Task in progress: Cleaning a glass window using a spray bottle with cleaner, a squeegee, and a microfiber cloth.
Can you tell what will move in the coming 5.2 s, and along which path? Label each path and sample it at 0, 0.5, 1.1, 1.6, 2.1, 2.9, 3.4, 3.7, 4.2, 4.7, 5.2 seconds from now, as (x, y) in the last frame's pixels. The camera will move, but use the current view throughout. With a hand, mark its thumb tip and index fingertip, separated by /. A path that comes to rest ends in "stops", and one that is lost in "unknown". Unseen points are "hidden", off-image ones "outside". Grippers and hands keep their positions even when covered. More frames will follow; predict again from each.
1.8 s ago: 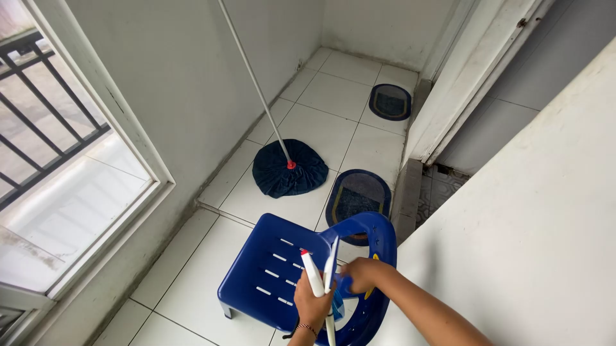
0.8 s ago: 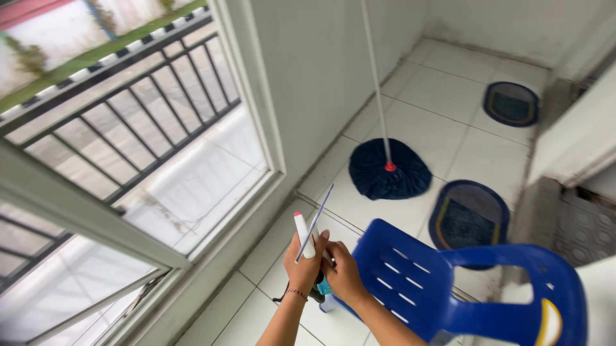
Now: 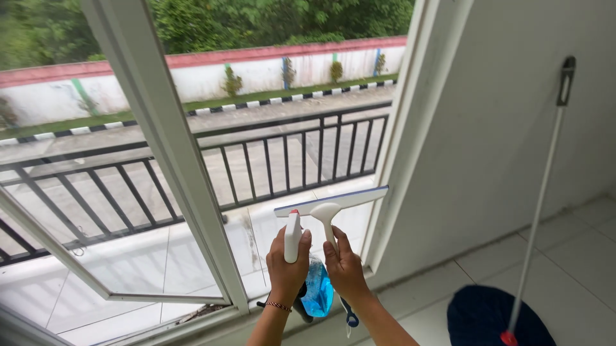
spray bottle of blue cleaner: (308, 270) (241, 158) (171, 31) (220, 21) (234, 77) (269, 152) (311, 199) (260, 221) (238, 299) (319, 276) (322, 331)
white and blue squeegee: (329, 229) (273, 115) (241, 12) outside (331, 21) (340, 83) (385, 121) (343, 153) (280, 213) (359, 206) (388, 251)
dark microfiber cloth: (301, 306) (231, 192) (167, 99) (206, 86) (236, 130) (258, 186) (297, 218) (260, 258) (234, 336) (286, 287) (298, 325)
left hand: (307, 233)/(304, 234) (236, 109)/(231, 112) outside outside (231, 32)/(222, 15) (275, 122)/(272, 108) (321, 172)/(315, 159) (253, 201)/(242, 183) (233, 269)/(223, 257) (322, 248)/(320, 242) (330, 299)/(326, 283)
right hand: (326, 245)/(329, 228) (275, 127)/(270, 107) (248, 26)/outside (298, 15)/outside (333, 35)/(321, 9) (342, 91)/(327, 73) (390, 126)/(377, 109) (347, 156)/(333, 140) (281, 216)/(264, 207) (361, 210)/(348, 196) (387, 251)/(374, 241)

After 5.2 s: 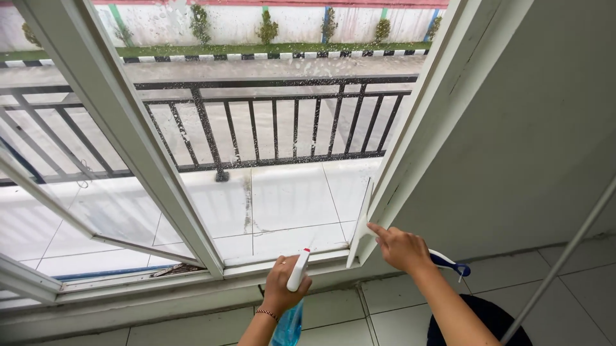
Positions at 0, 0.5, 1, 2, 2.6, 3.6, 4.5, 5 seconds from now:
spray bottle of blue cleaner: (291, 308) (235, 324) (284, 324) (192, 173) (159, 101) (83, 3) outside outside
white and blue squeegee: (383, 237) (295, 245) (335, 239) (260, 101) outside outside outside outside
dark microfiber cloth: (267, 296) (193, 337) (252, 315) (173, 204) (147, 141) (67, 50) (68, 32) (68, 29)
left hand: (306, 276)/(306, 259) (236, 290)/(227, 274) (297, 291)/(296, 273) (188, 130)/(183, 121) (153, 55)/(144, 41) outside outside outside
right hand: (382, 238)/(371, 223) (293, 249)/(280, 237) (330, 242)/(319, 229) (261, 107)/(241, 92) outside outside outside outside

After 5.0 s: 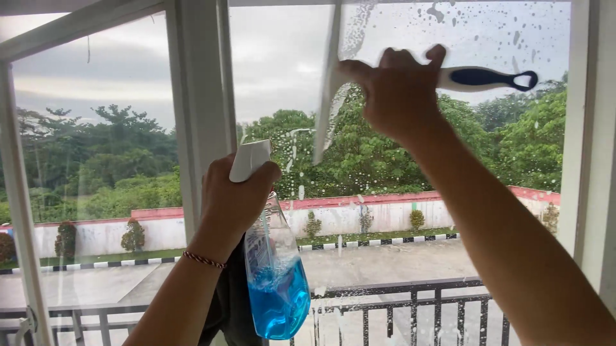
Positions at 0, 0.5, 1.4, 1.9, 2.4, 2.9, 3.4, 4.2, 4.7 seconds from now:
spray bottle of blue cleaner: (272, 252) (279, 257) (293, 269) (299, 279) (283, 286) (270, 298) (256, 322) (301, 343) outside
white and blue squeegee: (380, 75) (373, 90) (397, 120) (383, 168) (396, 165) (404, 201) (472, 213) (384, 277) (407, 237)
dark microfiber cloth: (231, 303) (240, 297) (258, 305) (265, 306) hidden hidden hidden outside outside
left hand: (271, 169)/(269, 184) (275, 178)/(276, 193) (301, 202)/(299, 195) (304, 217)/(301, 213) (290, 238)/(291, 229) (277, 257)/(276, 242) (270, 276)/(274, 261) (312, 301)/(312, 274) (306, 301)/(306, 287)
right hand: (366, 80)/(342, 60) (361, 90)/(342, 80) (388, 112)/(385, 89) (380, 176)/(398, 142) (405, 156)/(429, 149) (417, 193)/(439, 183) (470, 212)/(479, 177) (375, 271)/(360, 255) (394, 230)/(383, 213)

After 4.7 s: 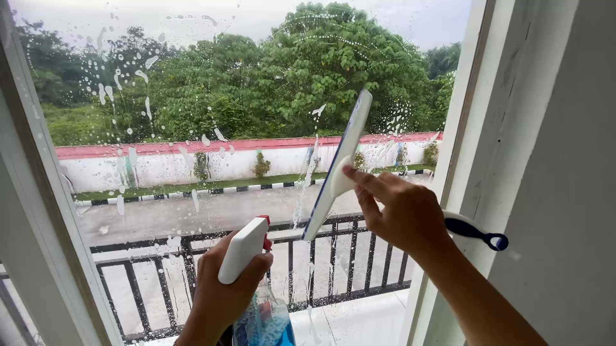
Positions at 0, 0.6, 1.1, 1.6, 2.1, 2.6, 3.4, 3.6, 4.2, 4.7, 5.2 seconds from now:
spray bottle of blue cleaner: (258, 303) (262, 301) (262, 304) (265, 306) (264, 305) (264, 303) (260, 308) (260, 308) (252, 316) (230, 318) (219, 330)
white and blue squeegee: (373, 189) (342, 206) (360, 187) (358, 213) (362, 202) (365, 194) (375, 182) (378, 183) (365, 169) (325, 147) (282, 157)
dark microfiber cloth: (226, 337) (230, 338) (229, 342) (232, 343) (230, 344) outside outside outside outside outside outside
left hand: (268, 258)/(268, 244) (270, 258)/(267, 223) (275, 260)/(272, 231) (276, 262)/(274, 244) (275, 263)/(271, 249) (275, 264)/(268, 241) (272, 265)/(269, 243) (270, 265)/(265, 240) (261, 266)/(257, 251) (230, 266)/(226, 242) (220, 276)/(219, 264)
right hand: (360, 183)/(350, 165) (328, 200)/(313, 183) (352, 178)/(344, 161) (347, 207)/(340, 183) (352, 197)/(343, 175) (359, 183)/(347, 164) (370, 169)/(367, 149) (374, 171)/(371, 152) (358, 161)/(353, 138) (311, 134)/(302, 120) (261, 145)/(243, 124)

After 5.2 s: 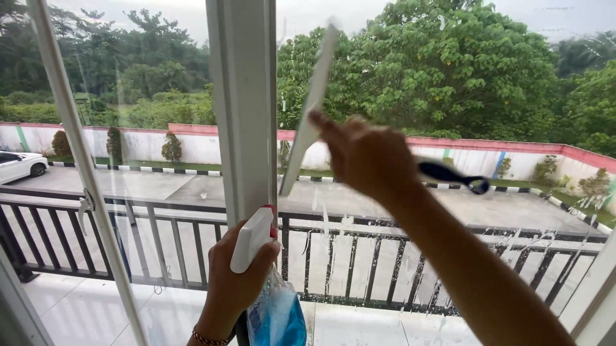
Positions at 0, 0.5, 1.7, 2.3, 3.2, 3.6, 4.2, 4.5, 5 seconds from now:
spray bottle of blue cleaner: (269, 290) (293, 297) (316, 341) outside (279, 331) (282, 317) (277, 225) (274, 199) (257, 147)
white and blue squeegee: (346, 141) (359, 198) (378, 251) (388, 266) (451, 246) (424, 194) (330, 114) (323, 26) outside
dark microfiber cloth: (242, 329) (266, 328) outside outside outside (248, 323) (246, 261) (239, 236) (224, 184)
left hand: (276, 244)/(276, 233) (303, 244)/(300, 239) (327, 300)/(321, 283) (288, 315)/(284, 294) (288, 300)/(282, 278) (287, 286)/(276, 264) (275, 171)/(271, 173) (274, 137)/(275, 138) (252, 71)/(255, 83)
right hand: (327, 127)/(313, 105) (338, 192)/(328, 172) (372, 245)/(367, 229) (402, 256)/(410, 241) (471, 226)/(469, 216) (417, 187)/(417, 165) (311, 122)/(296, 87) (297, 25)/outside outside

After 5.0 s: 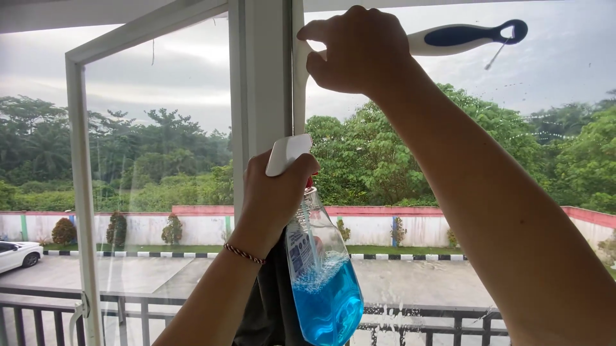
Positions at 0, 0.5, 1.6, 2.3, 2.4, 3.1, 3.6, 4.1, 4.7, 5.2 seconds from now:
spray bottle of blue cleaner: (316, 250) (310, 238) (319, 228) (330, 237) (340, 235) (348, 258) (341, 275) (341, 269) (339, 285) (312, 273)
white and blue squeegee: (346, 53) (346, 42) (399, 27) (474, 1) (476, 3) (464, 98) (479, 120) (487, 71) (467, 173) (347, 132)
dark microfiber cloth: (274, 303) (268, 287) (276, 271) (285, 276) (295, 276) (308, 287) (304, 297) (304, 289) (302, 310) (276, 313)
left hand: (311, 162)/(313, 174) (304, 153)/(305, 167) (316, 149)/(317, 161) (338, 152)/(334, 171) (348, 146)/(344, 167) (361, 185)/(356, 197) (359, 215)/(352, 219) (353, 209)/(352, 208) (362, 225)/(353, 216) (313, 204)/(311, 212)
right hand: (316, 54)/(310, 28) (317, 41)/(312, 14) (367, 25)/outside (441, 5)/outside (442, 4)/outside (446, 81)/(463, 75) (471, 102)/(488, 96) (480, 48)/(489, 48) (451, 157)/(472, 156) (318, 133)/(310, 105)

